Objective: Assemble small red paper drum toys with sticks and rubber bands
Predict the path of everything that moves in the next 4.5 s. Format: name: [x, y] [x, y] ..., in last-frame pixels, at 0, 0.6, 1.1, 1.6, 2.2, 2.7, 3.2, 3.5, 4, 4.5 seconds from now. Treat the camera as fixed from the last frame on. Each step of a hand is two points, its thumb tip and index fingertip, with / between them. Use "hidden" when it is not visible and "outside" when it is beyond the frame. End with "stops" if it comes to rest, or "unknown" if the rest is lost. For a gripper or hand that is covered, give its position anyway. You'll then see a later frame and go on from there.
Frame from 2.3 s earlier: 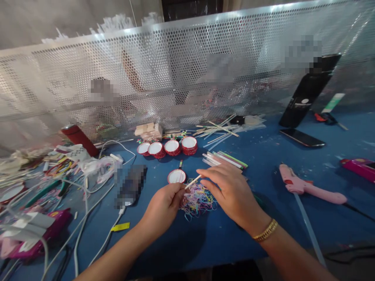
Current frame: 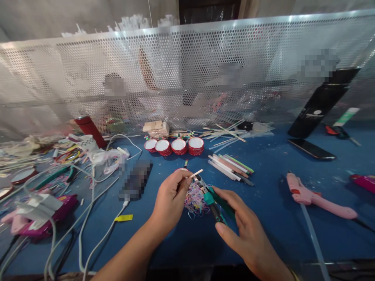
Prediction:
thin wooden stick: [194, 175] [196, 176] [197, 178] [201, 180] [195, 178] [204, 187] [198, 185] [198, 186] [182, 188] [170, 196]
short wooden stick piece: hidden hidden hidden hidden hidden hidden hidden hidden [212, 199] [224, 186]
teal-handled cutting pliers: [212, 200] [213, 200] [216, 201] [219, 205] [235, 196] [240, 192] stops
left hand: [191, 179]/[195, 181] [191, 179]/[195, 183] [192, 181]/[196, 184] [194, 184]/[199, 185] [190, 182]/[194, 186] [199, 189]/[200, 195] [195, 193]/[196, 197] [193, 195]/[197, 199] [181, 198]/[189, 194] [111, 201]/[123, 192]
right hand: [218, 220]/[213, 190] [216, 217]/[211, 189] [218, 216]/[213, 191] [210, 212]/[211, 193] [233, 206]/[236, 184] [214, 194]/[210, 178] [209, 191]/[205, 198] [209, 191]/[205, 201] [219, 202]/[211, 205] [226, 192]/[220, 190]

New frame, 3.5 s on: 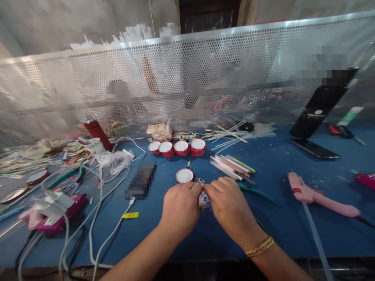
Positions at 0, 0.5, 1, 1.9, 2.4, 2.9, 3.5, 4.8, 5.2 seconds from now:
thin wooden stick: [201, 185] [185, 187] [173, 195] stops
short wooden stick piece: hidden [214, 195] [225, 184] [227, 183] [227, 182] [227, 181] [229, 188] [205, 202] [197, 214]
left hand: [196, 193]/[199, 197] [185, 195]/[192, 192] [120, 198]/[130, 190] [125, 191]/[125, 173] [139, 181]/[145, 170] [126, 165]/[127, 158] [124, 170]/[130, 172] [184, 214]/[189, 198] [202, 222]/[204, 197]
right hand: [211, 189]/[207, 198] [220, 198]/[212, 201] [227, 189]/[222, 188] [230, 190]/[226, 189] [231, 190]/[225, 188] [232, 190]/[227, 189] [231, 192]/[228, 188] [209, 204]/[210, 204] [196, 207]/[197, 190]

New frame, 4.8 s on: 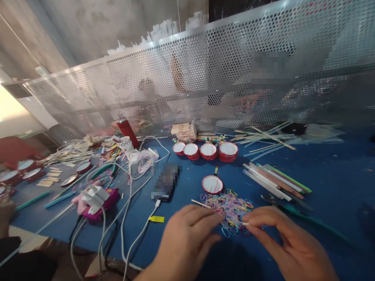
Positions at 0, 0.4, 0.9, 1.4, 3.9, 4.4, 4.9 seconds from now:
short wooden stick piece: [246, 224] [236, 238] [242, 222] [250, 217] [257, 226] [251, 224] [251, 225]
left hand: [219, 233]/[225, 216] [245, 252]/[247, 221] [244, 231]/[251, 217] [243, 219]/[251, 218] [243, 226]/[233, 197] [246, 230]/[237, 197] [246, 230]/[237, 196]
right hand: [252, 229]/[252, 227] [235, 230]/[233, 206] [240, 219]/[240, 206] [255, 216]/[252, 223] outside outside outside

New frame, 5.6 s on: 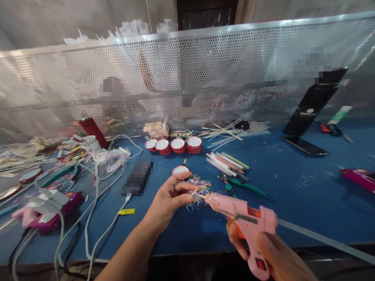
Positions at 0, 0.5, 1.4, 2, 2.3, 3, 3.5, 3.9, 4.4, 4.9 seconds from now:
short wooden stick piece: [200, 195] [201, 200] [181, 179] [157, 180] [158, 181] [185, 184] [193, 188] [193, 188] [193, 186] [201, 169]
pink hot glue gun: [247, 219] [249, 209] [280, 194] stops
red paper drum toy with handle: [180, 171] [180, 171] [180, 171] [179, 175] [189, 164] [216, 238] [221, 244] [224, 248] [223, 245] [215, 217]
left hand: [196, 198]/[191, 175] [201, 205]/[197, 177] [177, 180]/[177, 172] [156, 184]/[149, 166] [155, 181]/[155, 169] [183, 187]/[182, 166] [192, 193]/[191, 166] [192, 194]/[191, 163] [190, 188]/[190, 163] [202, 217]/[201, 213]
right hand: [257, 230]/[233, 236] [261, 219]/[234, 220] [275, 193]/[270, 177] [184, 165]/[190, 167] [197, 156]/[195, 158] [220, 213]/[215, 215] [226, 218]/[220, 220] [230, 221]/[223, 219] [230, 218]/[223, 216] [226, 205]/[223, 208]

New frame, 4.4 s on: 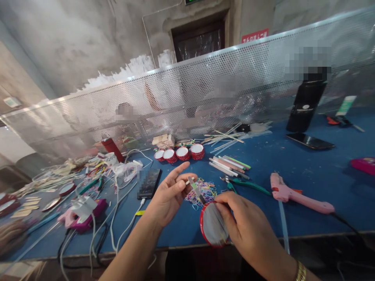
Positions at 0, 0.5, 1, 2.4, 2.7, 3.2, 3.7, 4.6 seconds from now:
thin wooden stick: [178, 193] [178, 193] [178, 193] [178, 193] [178, 193] [178, 193] [178, 193] [187, 164]
short wooden stick piece: [190, 180] [198, 168] [200, 176] [189, 150] hidden hidden hidden hidden
red paper drum toy with handle: [216, 224] [210, 206] [207, 216] [195, 173] [187, 156] [179, 151] stops
left hand: [186, 181]/[188, 164] [200, 205]/[202, 206] [200, 210]/[196, 218] [161, 195]/[161, 188] [149, 191]/[148, 184] [146, 192]/[142, 182] [151, 192]/[149, 181] [178, 166]/[178, 162]
right hand: [221, 204]/[216, 203] [218, 195]/[217, 198] [220, 171]/[206, 174] [195, 180]/[195, 165] [187, 161]/[188, 152] [178, 155]/[181, 145] [182, 156]/[184, 145] [272, 217]/[267, 202]

